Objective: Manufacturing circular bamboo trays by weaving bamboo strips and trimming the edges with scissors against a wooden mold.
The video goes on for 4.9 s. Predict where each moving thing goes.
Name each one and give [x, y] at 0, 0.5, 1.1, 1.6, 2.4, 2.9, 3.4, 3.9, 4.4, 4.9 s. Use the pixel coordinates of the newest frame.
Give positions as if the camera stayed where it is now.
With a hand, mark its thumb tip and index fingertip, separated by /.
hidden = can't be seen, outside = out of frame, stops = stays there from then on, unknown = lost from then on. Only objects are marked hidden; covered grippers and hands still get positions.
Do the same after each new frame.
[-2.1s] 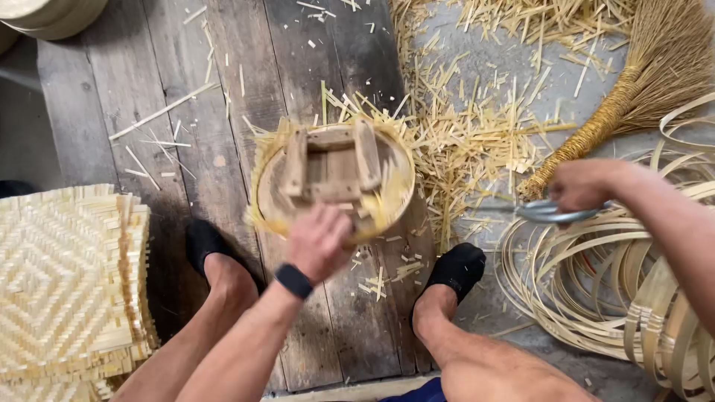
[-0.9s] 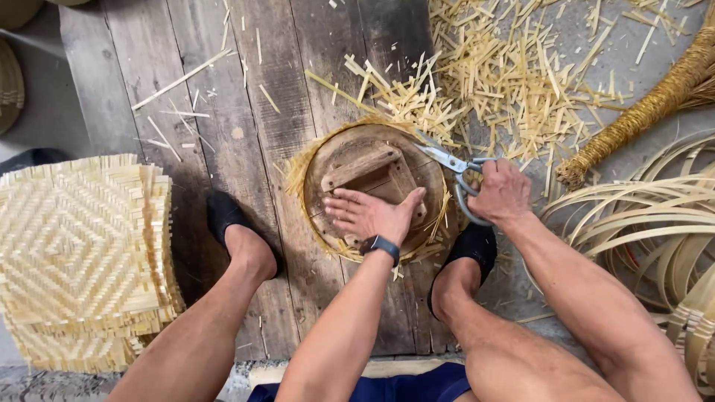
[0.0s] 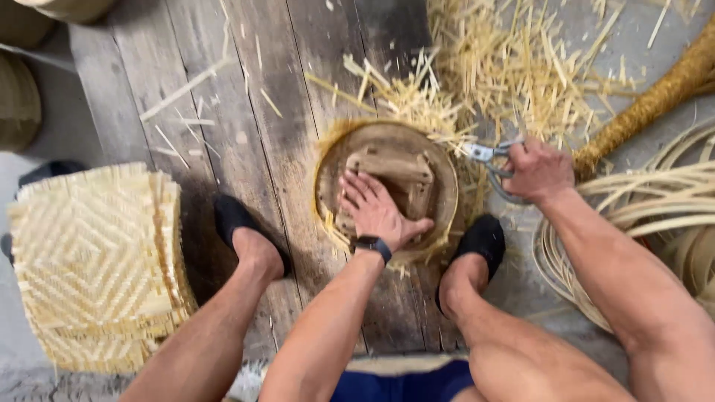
round wooden mold with square handle: [385, 188] [386, 187] [386, 199] [389, 202] [384, 200] [378, 194] [377, 197] [379, 200] [381, 196] [375, 195]
large metal scissors: [481, 153] [476, 146] [443, 143] [454, 149] [450, 149] [447, 147] [449, 146] [440, 141] [434, 139] [433, 141]
left hand: [429, 216]/[354, 170] [418, 241]/[367, 170] [398, 259]/[380, 174] [434, 219]/[393, 167] [398, 245]/[410, 185] [428, 197]/[375, 178] [424, 218]/[381, 178] [411, 238]/[390, 186] [396, 250]/[396, 196] [423, 194]/[364, 167]
right hand: [504, 159]/[511, 156] [492, 162]/[510, 152] [474, 156]/[489, 141] [474, 158]/[491, 151] [458, 163]/[484, 144] [474, 165]/[486, 145] [459, 163]/[485, 141] [460, 159]/[476, 138] [451, 156]/[469, 138] [448, 161]/[474, 142]

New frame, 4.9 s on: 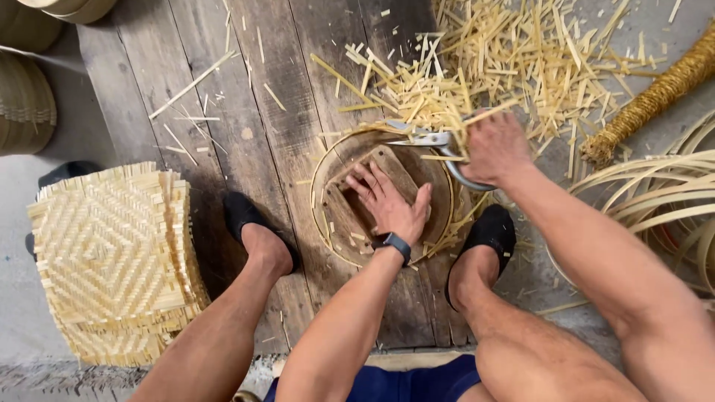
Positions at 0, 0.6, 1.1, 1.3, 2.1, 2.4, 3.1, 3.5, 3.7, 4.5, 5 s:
round wooden mold with square handle: [382, 197] [389, 200] [391, 199] [388, 202] [394, 210] [394, 212] [399, 203] [396, 182] [395, 179] [375, 214] [474, 166]
large metal scissors: [439, 140] [453, 146] [452, 143] [465, 144] [561, 115] stops
round woven bamboo tray: [382, 198] [387, 200] [390, 189] [386, 188] [438, 155] [418, 176] [400, 176] [384, 217] [388, 212] hidden [185, 244]
left hand: [430, 194]/[370, 169] [432, 228]/[399, 170] [421, 246]/[420, 182] [409, 251]/[419, 188] [429, 145]/[423, 141] [415, 136]/[406, 134] [330, 206]/[324, 213] [352, 232]/[351, 237] [375, 247]/[365, 249] [297, 250]/[320, 233] [330, 179]/[335, 174]
right hand: [456, 159]/[483, 138] [473, 156]/[489, 140] [471, 165]/[493, 140] [498, 155]/[511, 153] [456, 201]/[464, 204] [457, 202]/[467, 204] [459, 216]/[469, 203] [464, 210]/[470, 199] [461, 211]/[469, 204] [371, 271]/[388, 234] [495, 265]/[503, 220]

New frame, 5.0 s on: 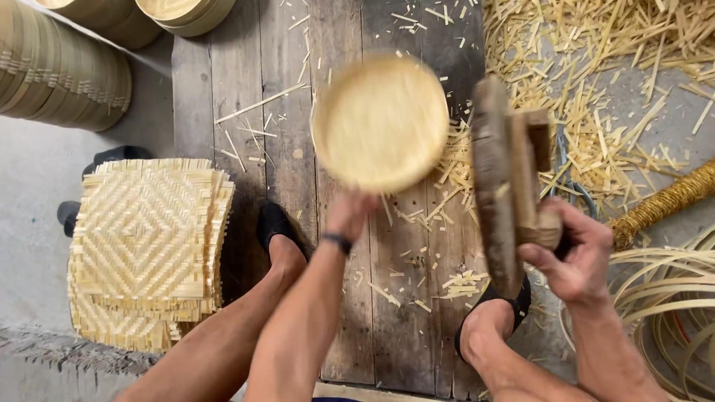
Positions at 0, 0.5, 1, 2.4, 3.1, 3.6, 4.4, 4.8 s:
round wooden mold with square handle: [505, 184] [460, 209] [436, 205] [420, 196] [420, 196] [420, 196] [420, 196] hidden
round woven bamboo tray: [380, 124] hidden hidden outside stops
square woven bamboo mat: [144, 229] [144, 229] [147, 220] [213, 189] [412, 207] [410, 213] [486, 217] [433, 198]
left hand: [361, 190]/[364, 188] [246, 230]/[192, 211] [226, 244]/[206, 254] [361, 227]/[352, 211] [393, 272]/[386, 259] [352, 216]/[341, 216] [444, 279]/[446, 268] [363, 209]/[345, 212]
right hand: [517, 256]/[524, 229] [529, 216]/[495, 200] [496, 217]/[477, 202] [486, 236]/[474, 247] [482, 218]/[493, 206] [454, 235]/[478, 196] [432, 254]/[433, 220] [430, 249]/[425, 211]

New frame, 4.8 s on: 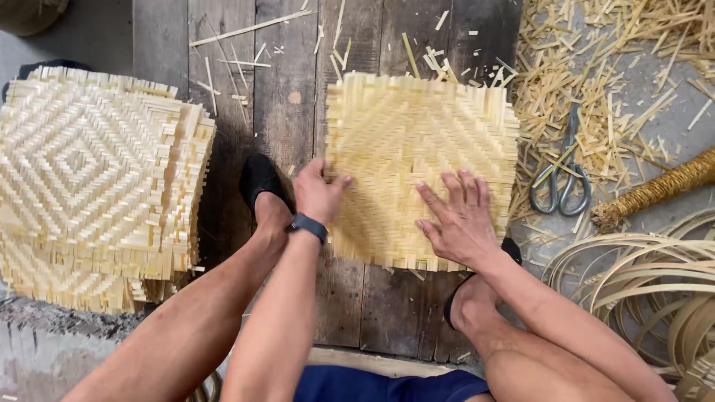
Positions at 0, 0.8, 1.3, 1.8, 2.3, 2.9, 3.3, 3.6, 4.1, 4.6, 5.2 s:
square woven bamboo mat: [420, 171] [379, 158] [421, 167] stops
thin bamboo hoop: hidden outside outside [555, 150] [543, 133] [475, 194] [455, 140] [423, 155] [421, 158] [422, 157] [419, 169]
left hand: [347, 178]/[326, 180] [336, 168]/[317, 165] [463, 120]/[464, 108] [377, 104]/[391, 137] [493, 201]/[490, 215] [361, 107]/[369, 149] [322, 103]/[346, 122] [338, 151]/[335, 135] [348, 163]/[339, 147] [344, 168]/[337, 161] [343, 180]/[336, 172]
right hand: [418, 225]/[419, 185] outside outside outside outside/[656, 99] [637, 136]/[606, 173] [589, 137]/[569, 139] [505, 161]/[512, 147] [498, 162]/[505, 151] [497, 167]/[504, 160] [487, 177]/[501, 164]

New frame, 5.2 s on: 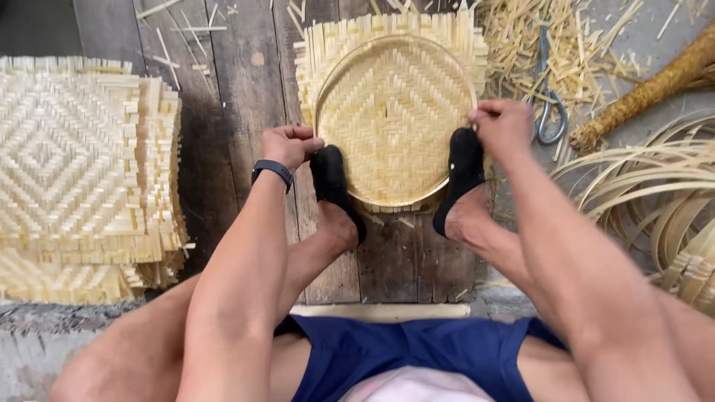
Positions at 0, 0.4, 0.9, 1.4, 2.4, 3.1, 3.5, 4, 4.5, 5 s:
round wooden mold with square handle: hidden hidden hidden hidden hidden hidden [393, 117] [380, 133] [377, 131] [376, 126]
large metal scissors: [544, 89] [544, 89] [544, 89] [544, 89] [544, 89] [544, 89] [544, 89] [507, 105] [529, 120] [529, 122]
square woven bamboo mat: [391, 112] [410, 94] [393, 113] [399, 127] [383, 117] [386, 115] [394, 119] [379, 136] [375, 133] [374, 129]
thin bamboo hoop: [395, 121] [414, 106] [396, 126] [399, 131] [383, 120] [386, 117] [393, 119] [379, 136] [375, 134] [374, 129]
left hand: [319, 142]/[311, 135] [400, 27]/[396, 8] [388, 33]/[382, 46] [398, 33]/[386, 58] [274, 67]/[284, 94] [293, 68]/[306, 84] [298, 82]/[322, 88] [424, 118]/[362, 94] [424, 150]/[394, 94] [423, 151]/[395, 93]
right hand: [465, 118]/[478, 103] [368, 188]/[369, 145] [404, 39]/[406, 43] [449, 50]/[448, 79] [612, 80]/[623, 94] [456, 137]/[456, 138] [489, 110]/[472, 117] [491, 148]/[509, 141] [487, 149]/[487, 157] [488, 152]/[480, 160]

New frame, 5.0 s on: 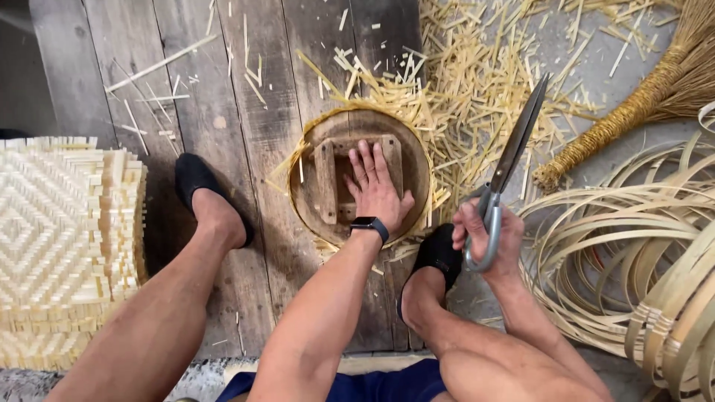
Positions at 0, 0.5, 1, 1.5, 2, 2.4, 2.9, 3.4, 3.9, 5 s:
large metal scissors: [496, 185] [449, 169] [448, 158] [455, 146] [452, 156] [459, 144] [457, 142] [445, 141] [442, 145] [420, 133]
left hand: [411, 198]/[373, 147] [410, 206]/[379, 149] [401, 214]/[382, 154] [383, 222]/[390, 164] [408, 196]/[362, 159] [406, 203]/[367, 164] [399, 225]/[379, 172] [384, 240]/[382, 184] [404, 197]/[356, 155] [391, 215]/[372, 153]
right hand: [464, 210]/[460, 214] [464, 192]/[478, 183] [468, 165]/[476, 163] [469, 154]/[485, 155] [451, 157]/[479, 151] [462, 152]/[484, 156] [473, 154]/[486, 150] [462, 153]/[479, 143] [463, 152]/[476, 146] [438, 150]/[460, 132]

